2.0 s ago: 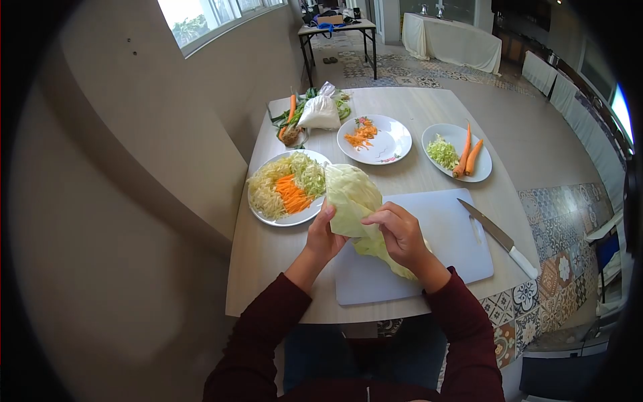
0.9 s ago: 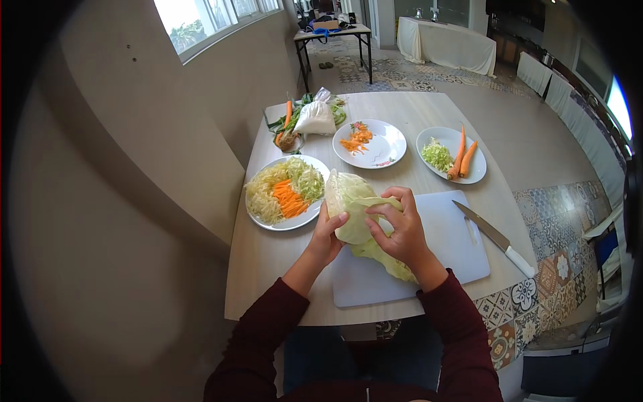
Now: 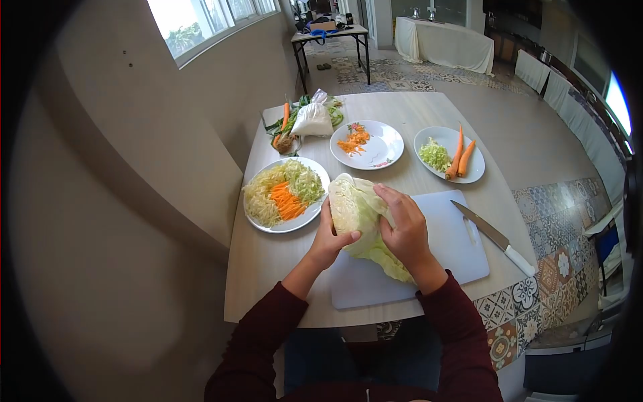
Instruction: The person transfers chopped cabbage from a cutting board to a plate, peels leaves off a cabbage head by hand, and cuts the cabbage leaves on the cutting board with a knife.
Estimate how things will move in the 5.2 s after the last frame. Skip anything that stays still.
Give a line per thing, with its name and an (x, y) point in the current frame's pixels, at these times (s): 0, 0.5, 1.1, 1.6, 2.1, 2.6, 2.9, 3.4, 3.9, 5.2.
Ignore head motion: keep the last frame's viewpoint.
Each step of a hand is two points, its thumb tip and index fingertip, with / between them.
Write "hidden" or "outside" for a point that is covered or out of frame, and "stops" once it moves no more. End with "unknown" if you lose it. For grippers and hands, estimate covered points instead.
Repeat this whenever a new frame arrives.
cabbage head wedge: (356, 211) (358, 217) (342, 221) (349, 225) (350, 213) (365, 229) (364, 228) (372, 226) (370, 224) (360, 228)
large pale cabbage leaf: hidden (393, 199) (397, 196) (401, 197) hidden hidden hidden hidden hidden (412, 206)
left hand: (359, 234)/(338, 192) (344, 247)/(348, 193) (310, 201)/(347, 193) (317, 199)/(352, 198) (305, 193)/(345, 189) (317, 210)/(351, 203) (319, 204)/(355, 203) (324, 223)/(355, 207) (337, 218)/(355, 206) (339, 221)/(355, 209)
right hand: (386, 214)/(380, 187) (396, 204)/(401, 176) (386, 209)/(401, 172) (386, 205)/(395, 189) (391, 199)/(386, 177) (378, 214)/(375, 184) (378, 213)/(380, 182) (388, 198)/(384, 178) (386, 205)/(385, 188) (394, 211)/(398, 189)

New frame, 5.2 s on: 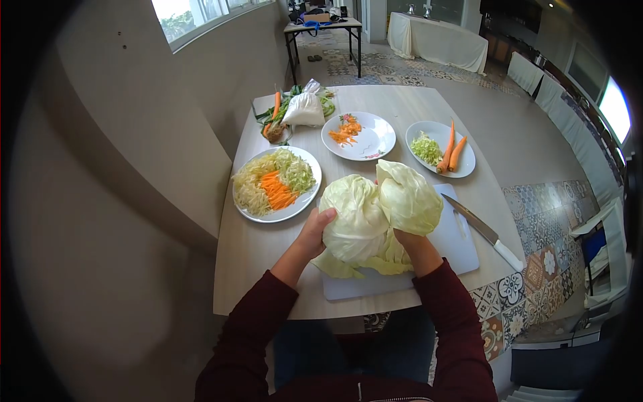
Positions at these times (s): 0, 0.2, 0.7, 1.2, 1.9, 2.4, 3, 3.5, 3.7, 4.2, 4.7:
cabbage head wedge: (354, 218) (359, 223) (339, 216) (313, 203) (335, 208) (370, 216) (391, 240) (421, 134) (388, 116) (368, 123) (368, 121)
large pale cabbage leaf: (409, 197) (428, 167) (413, 170) (367, 210) (380, 223) stops
left hand: (333, 210)/(348, 200) (329, 219)/(351, 198) (290, 203)/(324, 187) (274, 196)/(303, 176) (291, 202)/(323, 183) (364, 253)/(350, 184) (368, 263)/(374, 217) (364, 232)/(361, 205) (362, 230)/(360, 208) stops
right hand: (387, 202)/(391, 181) (395, 183)/(386, 178) (388, 190)/(379, 190) (371, 237)/(376, 253) (386, 203)/(403, 245) (425, 187)/(382, 208) (407, 228)/(389, 216) (427, 137)/(427, 126) (390, 120)/(405, 108) (370, 129)/(382, 106) (376, 123)/(391, 101)

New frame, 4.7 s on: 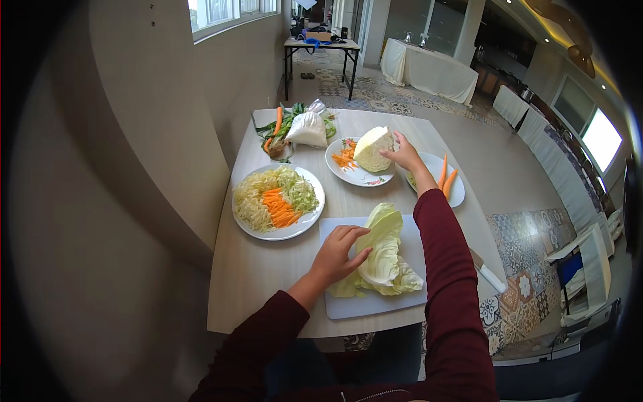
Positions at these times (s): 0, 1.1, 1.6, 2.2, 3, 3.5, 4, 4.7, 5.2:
white-handled kitchen knife: (471, 255) (471, 255) (471, 255) (471, 255) (471, 255) (471, 255) (471, 255) (478, 252) (387, 230)
crinkled green cabbage leaf: (403, 278) (401, 275) (444, 251) (443, 249) (455, 253) stops
large pale cabbage leaf: (380, 246) (332, 210) (341, 215) (346, 217) (290, 287) (294, 287) (305, 291) (355, 283) (362, 318)
small narrow cabbage leaf scrap: (344, 289) (344, 289) (344, 289) (344, 289) (344, 289) (341, 284) (372, 242) stops
left hand: (369, 250)/(367, 231) (324, 209)/(327, 205) (326, 211)/(328, 206) (326, 213)/(325, 204) (273, 283)/(266, 266) (278, 284)/(273, 266) (287, 286)/(279, 268) (331, 280)/(324, 252) (345, 303)/(358, 276)
right hand: (380, 151)/(395, 131) (415, 271)/(422, 262) (454, 241)/(455, 237) (452, 257)/(465, 239) (434, 266)/(439, 254) (355, 281)/(356, 278) (400, 234)/(406, 224) (487, 273)/(494, 266) (404, 275)/(411, 276)

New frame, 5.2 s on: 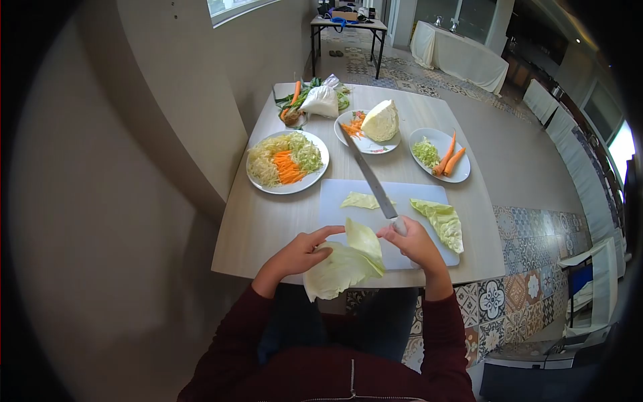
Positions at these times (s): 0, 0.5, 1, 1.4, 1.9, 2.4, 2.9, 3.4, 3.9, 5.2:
white-handled kitchen knife: (378, 191) (394, 157) (390, 172) (378, 208) (367, 199) (391, 236) (379, 260) (376, 263) (371, 259) (361, 246)
large pale cabbage leaf: (343, 267) (328, 268) (340, 242) (344, 253) (341, 238) stops
small torn cabbage leaf tip: (363, 238) (395, 199) (388, 210) stops
left hand: (329, 251)/(343, 227) (316, 251)/(322, 244) (325, 229)/(326, 227) (339, 234)/(337, 220) (314, 230)/(316, 223) (318, 228)/(316, 219) (313, 228)/(312, 215) (313, 230)/(312, 217) (312, 229)/(310, 217) (327, 243)/(321, 232)
right hand: (385, 231)/(394, 234) (397, 198)/(405, 192) (388, 213)/(399, 213) (372, 247)/(384, 244) (370, 233)/(381, 233) (405, 267)/(411, 264) (401, 290)/(409, 285) (396, 291)/(403, 289) (393, 288)/(400, 287) (386, 269)/(399, 269)

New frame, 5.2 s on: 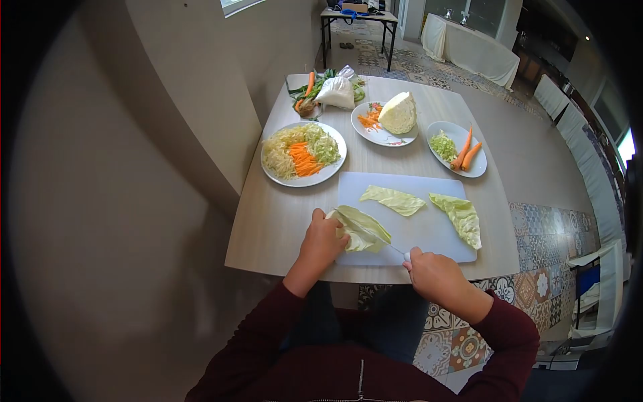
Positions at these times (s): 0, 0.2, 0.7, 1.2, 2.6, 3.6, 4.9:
white-handled kitchen knife: (382, 241) (386, 244) (415, 266) (451, 299) (410, 218) (389, 256) (385, 260)
large pale cabbage leaf: (361, 230) (361, 231) (357, 238) (354, 236) (372, 228) (370, 231) (377, 228)
left hand: (347, 238)/(340, 226) (348, 240)/(340, 228) (348, 241)/(340, 229) (339, 231)/(337, 221) (351, 227)/(344, 208) (344, 223)/(337, 221) (343, 224)/(336, 225)
right hand: (407, 265)/(419, 265) (413, 268)/(425, 268) (441, 296)/(453, 295) (468, 328)/(477, 331) (423, 253)/(432, 261) (408, 283)/(419, 282) (400, 287)/(413, 287)

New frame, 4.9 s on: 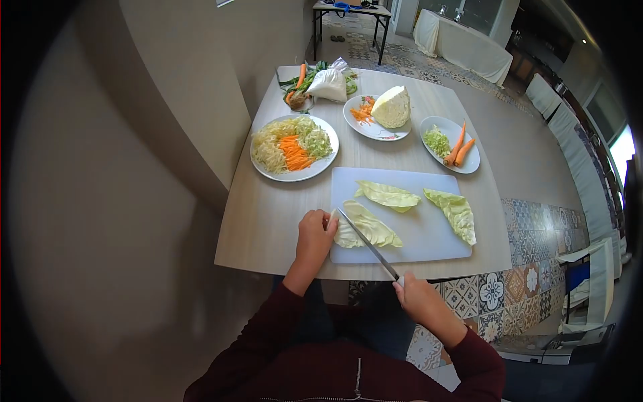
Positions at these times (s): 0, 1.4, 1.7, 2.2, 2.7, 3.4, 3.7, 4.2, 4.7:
white-handled kitchen knife: (380, 257) (381, 211) (374, 218) (444, 195) (428, 204) (453, 224) (475, 236) (490, 213) (482, 186)
large pale cabbage leaf: (371, 225) (371, 225) (371, 225) (371, 225) (379, 230) (396, 197) (394, 197) (395, 200) (405, 199)
long cabbage leaf strip: (387, 196) (387, 196) (387, 196) (387, 196) (387, 196) (400, 201) (399, 201) (397, 203) (403, 203)
small whitish cabbage leaf piece: (346, 234) (338, 235) (339, 235) (345, 238) (365, 222) (386, 193) (384, 193) (387, 197) (397, 195)
left hand: (336, 220)/(328, 222) (324, 223)/(319, 222) (325, 224)/(320, 222) (331, 225)/(326, 223) (360, 210)/(351, 204) (383, 185)/(376, 171) (381, 187)/(374, 166) (383, 196)/(377, 173) (394, 194)/(392, 174)
right hand: (395, 284)/(408, 284) (378, 257)/(392, 248) (378, 253)/(387, 246) (432, 238)/(440, 235) (415, 231)/(420, 234) (438, 247)/(437, 250) (458, 257)/(458, 261) (479, 236)/(486, 238) (466, 220)/(478, 214)

